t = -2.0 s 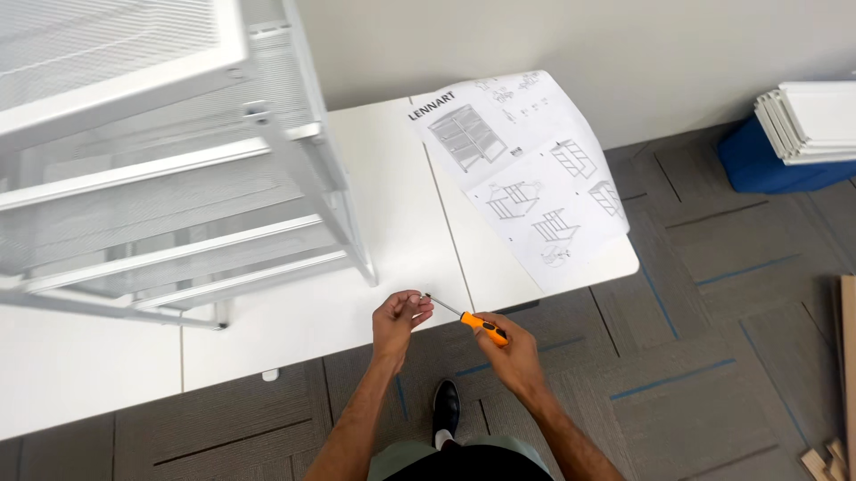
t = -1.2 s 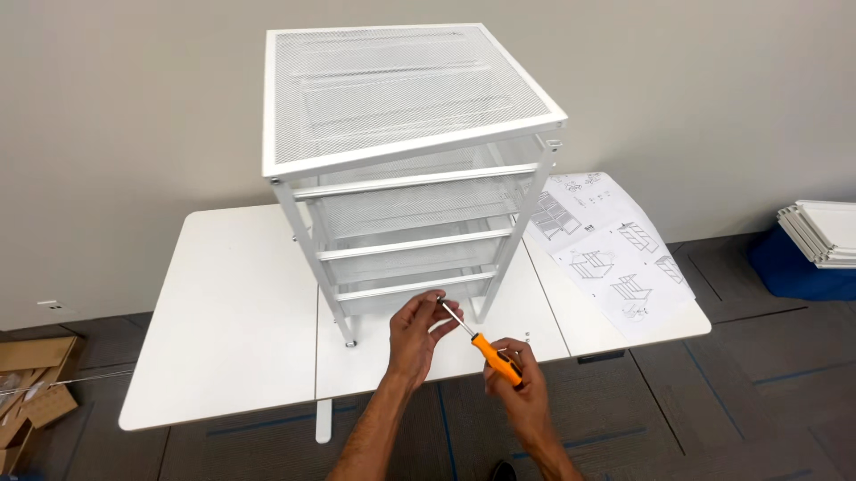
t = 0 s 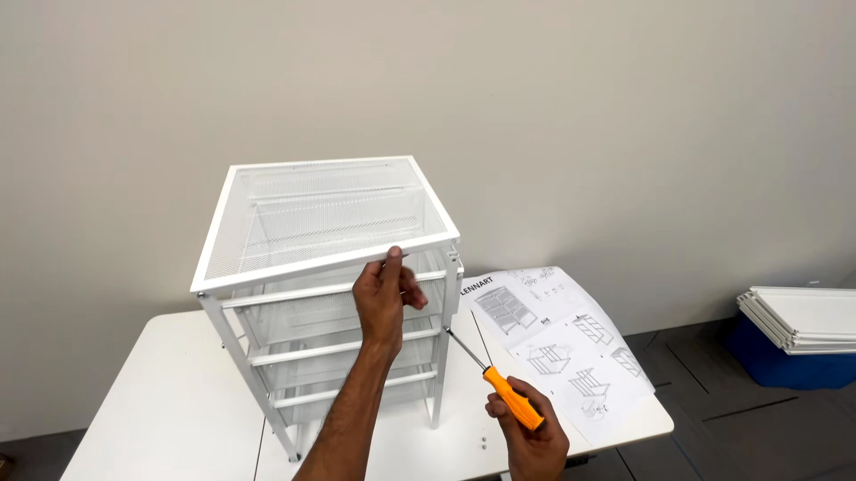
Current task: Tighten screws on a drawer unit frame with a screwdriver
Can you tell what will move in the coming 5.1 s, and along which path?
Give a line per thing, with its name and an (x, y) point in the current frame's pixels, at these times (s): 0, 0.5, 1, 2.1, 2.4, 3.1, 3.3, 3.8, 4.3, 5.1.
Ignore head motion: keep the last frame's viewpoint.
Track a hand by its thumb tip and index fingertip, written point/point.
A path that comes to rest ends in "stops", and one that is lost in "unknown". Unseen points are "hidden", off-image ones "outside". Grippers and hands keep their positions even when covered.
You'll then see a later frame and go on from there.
orange-handled screwdriver: (499, 383) (502, 357) (494, 319) (492, 307) (489, 305) (487, 311) (491, 306) stops
small metal screw: (447, 330) (451, 305) (460, 261) stops
left hand: (394, 248)/(408, 263) (405, 252)/(404, 291) (406, 258)/(399, 288) (410, 257)/(394, 293) (410, 257)/(395, 293) (411, 256)/(400, 294) (412, 257)/(405, 290) (411, 257)/(400, 294) (411, 256)/(403, 293) (411, 258)/(410, 287)
right hand: (496, 401)/(510, 381) (501, 375)/(513, 359) (492, 332)/(506, 321) (488, 318)/(503, 306) (483, 311)/(495, 307) (485, 330)/(490, 310) (487, 322)/(501, 304) (493, 328)/(498, 317) (504, 322)/(512, 315) (493, 330)/(507, 303)

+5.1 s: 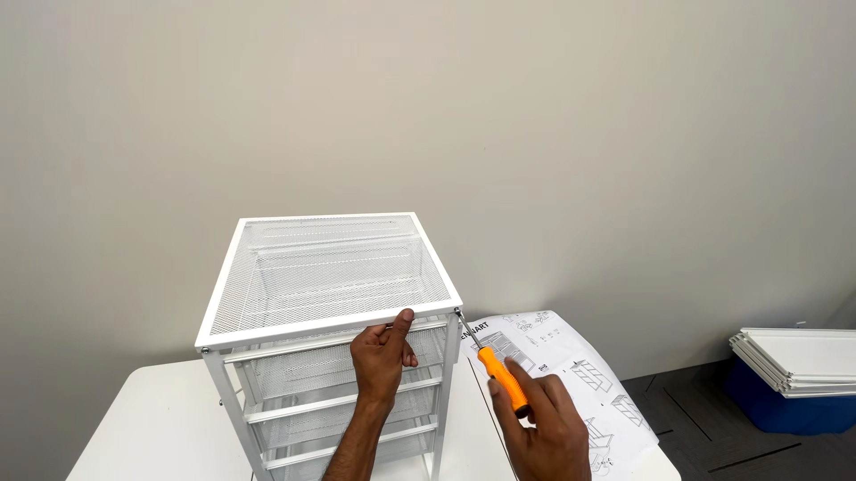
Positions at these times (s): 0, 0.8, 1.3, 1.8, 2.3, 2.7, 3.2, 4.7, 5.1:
right hand: (495, 390)/(507, 361) (500, 387)/(517, 363) (491, 402)/(501, 366) (501, 390)/(499, 378) (502, 388)/(517, 352) (490, 400)/(497, 376) (501, 391)/(507, 365) (504, 386)/(519, 353) (497, 400)/(505, 366)

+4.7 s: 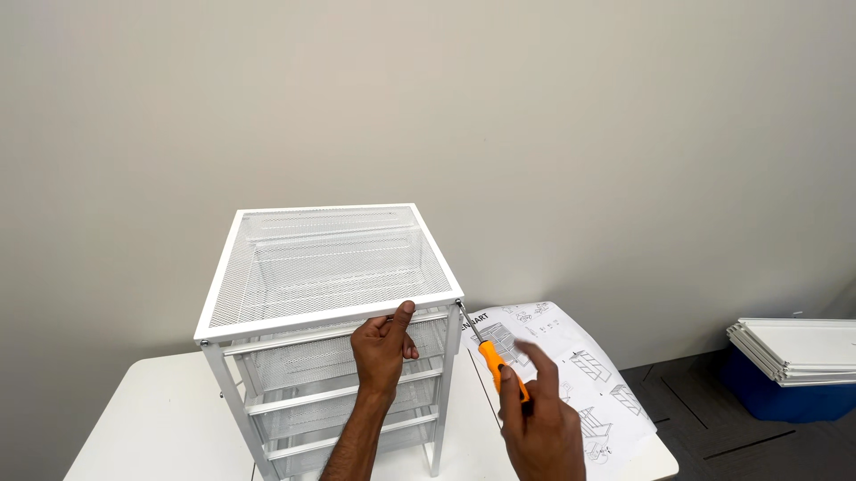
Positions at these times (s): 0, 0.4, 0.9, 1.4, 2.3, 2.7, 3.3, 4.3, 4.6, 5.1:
right hand: (506, 377)/(521, 345) (500, 391)/(507, 357) (510, 379)/(499, 364) (505, 377)/(516, 345) (504, 378)/(497, 367) (494, 385)/(505, 355) (496, 387)/(498, 360) (492, 384)/(506, 357) (487, 376)/(509, 362) (516, 378)/(503, 359)

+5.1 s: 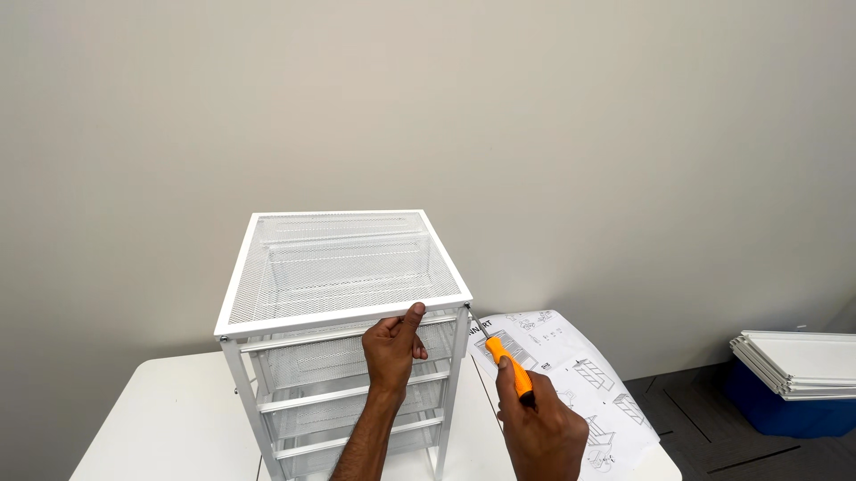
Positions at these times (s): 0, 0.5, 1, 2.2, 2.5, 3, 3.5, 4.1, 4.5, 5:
orange-handled screwdriver: (500, 355) (499, 360) (544, 420) (513, 475) stops
white mesh drawer unit: (349, 350) (349, 350) (349, 350) (349, 350) (349, 350) (349, 350) (349, 350) (355, 348) (336, 353) (327, 357)
left hand: (421, 308)/(425, 321) (421, 307)/(423, 324) (426, 323)/(426, 324) outside outside (435, 445)/(407, 442) outside (265, 457)/(246, 413) (263, 463)/(260, 427) outside/(270, 453)
right hand: (522, 378)/(510, 359) (497, 383)/(516, 360) (559, 439)/(558, 421) outside outside outside (478, 466)/(478, 449) (367, 453)/(393, 434) (243, 469)/(284, 438) (239, 473)/(273, 452)

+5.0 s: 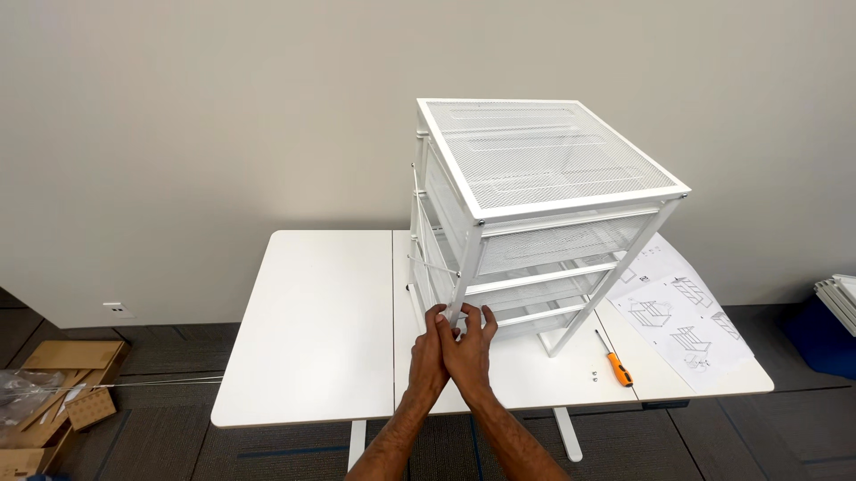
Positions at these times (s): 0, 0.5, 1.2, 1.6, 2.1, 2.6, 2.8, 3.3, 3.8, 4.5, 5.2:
white mesh drawer unit: (528, 230) (535, 229) (526, 234) (506, 236) (481, 235) (494, 230) (491, 231) (499, 231) (525, 238) (479, 241) (497, 242)
left hand: (457, 333)/(447, 309) (458, 327)/(444, 300) (437, 331)/(429, 300) (409, 306)/(401, 283) (410, 294)/(391, 265) (555, 356)/(487, 338) (556, 343)/(497, 333) (510, 351)/(484, 322) (462, 340)/(452, 309) (403, 314)/(386, 285) (557, 346)/(508, 332)
right hand: (439, 318)/(456, 308) (586, 294)/(613, 286) (602, 284)/(610, 262) (587, 307)/(598, 290) (586, 314)/(584, 306) (620, 211)/(608, 195) (605, 206)/(594, 188) (598, 220)/(589, 215) (618, 264)/(615, 261) (550, 322)/(563, 300) (581, 229)/(582, 208)

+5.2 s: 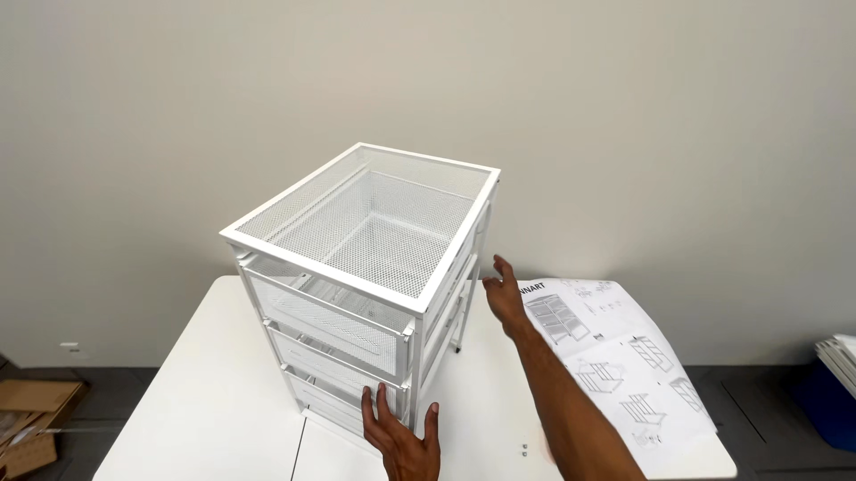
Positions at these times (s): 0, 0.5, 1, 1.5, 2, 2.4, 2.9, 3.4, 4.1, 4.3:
orange-handled screwdriver: (545, 429) (545, 429) (545, 429) (545, 429) (545, 429) (545, 429) (547, 440) (570, 446) outside outside
white mesh drawer unit: (370, 291) (372, 290) (407, 284) (420, 294) (404, 294) (411, 286) stops
small metal screw: (524, 454) (524, 454) (524, 454) (524, 454) (524, 454) (524, 454) (524, 454) (511, 462) (379, 443) (335, 455)
left hand: (435, 405)/(380, 388) (407, 407)/(377, 382) (375, 394)/(348, 356) (343, 368)/(330, 323) (332, 370)/(314, 323) (398, 449)/(392, 445) (520, 474)/(515, 466) (510, 460)/(512, 462) (372, 442)/(382, 434) (327, 446)/(339, 435)
right hand: (487, 278)/(493, 256) (481, 266)/(478, 252) (515, 296)/(515, 279) (509, 330)/(522, 313) (502, 358)/(528, 331) (566, 456)/(574, 444) (548, 467)/(546, 443) (574, 453)/(574, 449) outside outside

